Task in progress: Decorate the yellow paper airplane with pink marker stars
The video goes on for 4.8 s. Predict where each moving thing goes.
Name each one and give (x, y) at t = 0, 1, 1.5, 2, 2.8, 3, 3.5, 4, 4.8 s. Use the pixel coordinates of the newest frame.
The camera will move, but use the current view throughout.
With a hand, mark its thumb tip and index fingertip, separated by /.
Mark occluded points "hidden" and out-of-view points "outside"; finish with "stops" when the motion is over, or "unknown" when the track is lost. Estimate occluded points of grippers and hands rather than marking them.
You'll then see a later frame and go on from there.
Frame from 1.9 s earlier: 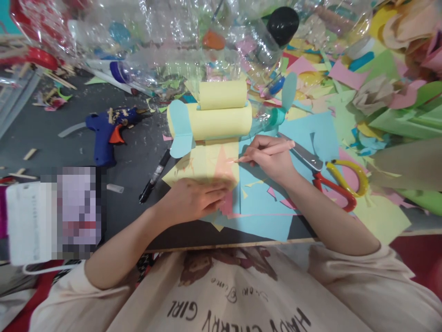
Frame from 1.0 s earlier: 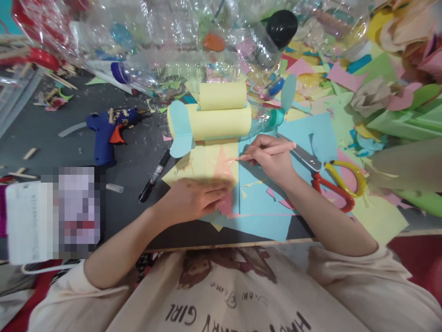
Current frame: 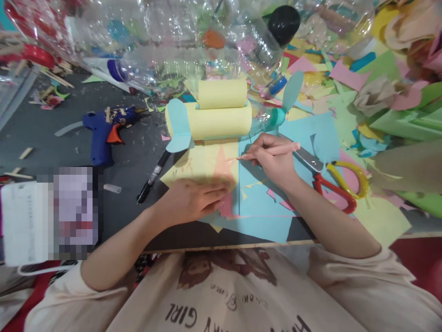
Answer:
pink marker: (271, 152) (268, 154) (238, 163) (238, 164) (241, 162) (241, 165) (241, 164) (243, 164) (245, 161)
right hand: (249, 149)/(257, 160) (241, 146)/(244, 155) (218, 161)/(220, 166) (218, 164)/(219, 168) (221, 162)/(221, 167) (223, 164)/(223, 168) (221, 163)/(225, 170) (220, 163)/(229, 170) (223, 158)/(233, 167)

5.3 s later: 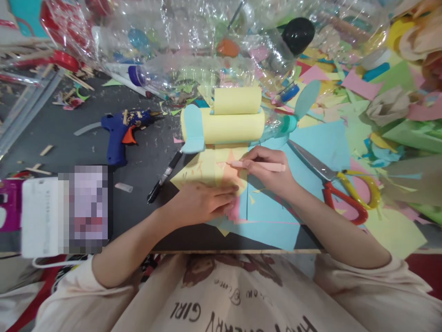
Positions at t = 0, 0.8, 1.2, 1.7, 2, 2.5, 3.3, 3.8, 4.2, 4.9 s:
pink marker: (257, 165) (258, 168) (293, 152) (296, 111) (292, 133) (280, 176) (338, 178) (288, 171) (280, 184) (260, 159)
yellow paper and bottle airplane: (233, 127) (233, 126) (233, 125) (237, 112) (226, 123) (232, 140) (248, 145) (241, 126) (244, 132) (239, 133)
left hand: (232, 205)/(236, 199) (233, 204)/(235, 199) (231, 203)/(235, 198) (228, 201)/(229, 198) (227, 215)/(227, 214) (231, 210)/(250, 180) (230, 197)/(239, 189) (203, 166)/(221, 149) (210, 173)/(223, 159) (218, 183)/(231, 178)
right hand: (239, 161)/(244, 171) (239, 164)/(239, 171) (281, 157)/(264, 157) (270, 134)/(275, 123) (259, 156)/(273, 146) (251, 188)/(258, 192) (368, 172)/(303, 169) (314, 152)/(266, 167) (302, 164)/(259, 188) (287, 140)/(240, 152)

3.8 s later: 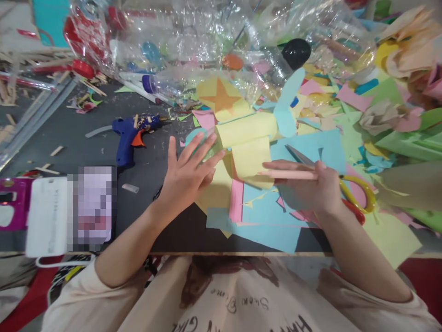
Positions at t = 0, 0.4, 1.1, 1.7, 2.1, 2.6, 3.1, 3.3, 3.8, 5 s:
pink marker: (290, 174) (283, 186) (264, 162) (269, 167) (267, 166) (257, 174) (248, 178) (247, 178) (256, 178) (276, 185)
yellow paper and bottle airplane: (245, 132) (249, 137) (243, 138) (236, 140) (235, 138) (237, 142) stops
left hand: (208, 168)/(226, 153) (215, 175)/(228, 162) (222, 185)/(235, 181) (219, 182)/(225, 181) (219, 183)/(224, 165) (220, 184)/(226, 163) (222, 185)/(226, 163) (223, 184)/(225, 163) (224, 185)/(225, 161) (226, 185)/(225, 161)
right hand: (314, 156)/(269, 170) (303, 168)/(262, 190) (289, 145)/(244, 156) (279, 163)/(257, 167) (277, 162)/(256, 167) (235, 174)/(231, 175) (229, 180)/(225, 180) (228, 178)/(224, 181) (239, 177)/(234, 180) (257, 179)/(260, 193)

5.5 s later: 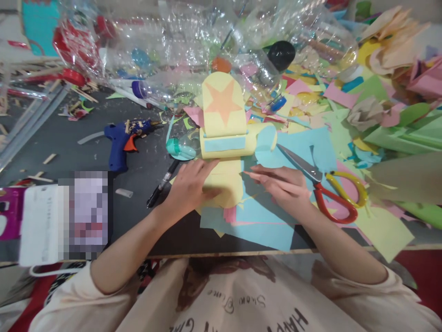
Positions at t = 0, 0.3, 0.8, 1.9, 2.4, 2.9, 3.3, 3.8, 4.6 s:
pink marker: (272, 183) (269, 182) (273, 182) (258, 205) (249, 215) (259, 197) (253, 178) (251, 181) (248, 202)
right hand: (258, 176)/(248, 179) (247, 178)/(243, 179) (249, 177)/(253, 187) (238, 197)/(236, 204) (232, 206)/(225, 210) (236, 193)/(229, 191) (238, 177)/(227, 167) (237, 180)/(225, 176) (231, 202)/(221, 207)

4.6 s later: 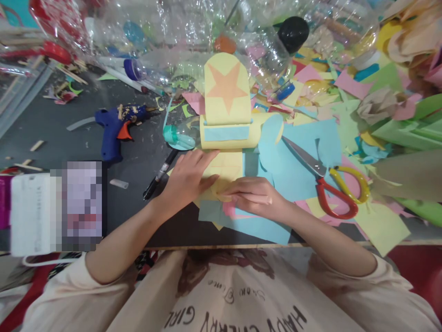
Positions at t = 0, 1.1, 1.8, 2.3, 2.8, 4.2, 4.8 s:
pink marker: (247, 196) (255, 168) (266, 183) (271, 183) (240, 180) (268, 190) (270, 190)
right hand: (230, 196)/(220, 201) (238, 168)/(230, 165) (250, 183)/(254, 194) (251, 183)/(255, 194) (229, 181)/(217, 174) (259, 194)/(247, 201) (259, 193)/(252, 200)

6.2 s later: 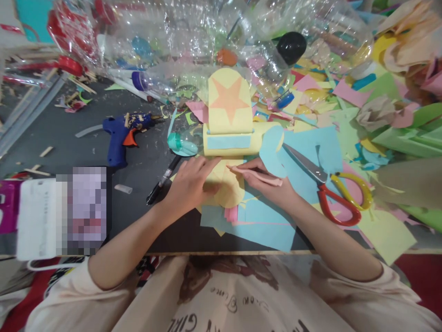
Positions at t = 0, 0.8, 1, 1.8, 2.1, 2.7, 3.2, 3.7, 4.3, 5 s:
right hand: (239, 175)/(233, 173) (239, 175)/(234, 174) (239, 175)/(234, 175) (238, 177)/(233, 178) (238, 177)/(234, 179) (262, 165)/(236, 171) (241, 172)/(237, 173) (243, 174)/(238, 174) (237, 181)/(233, 185) (236, 178)/(234, 184)

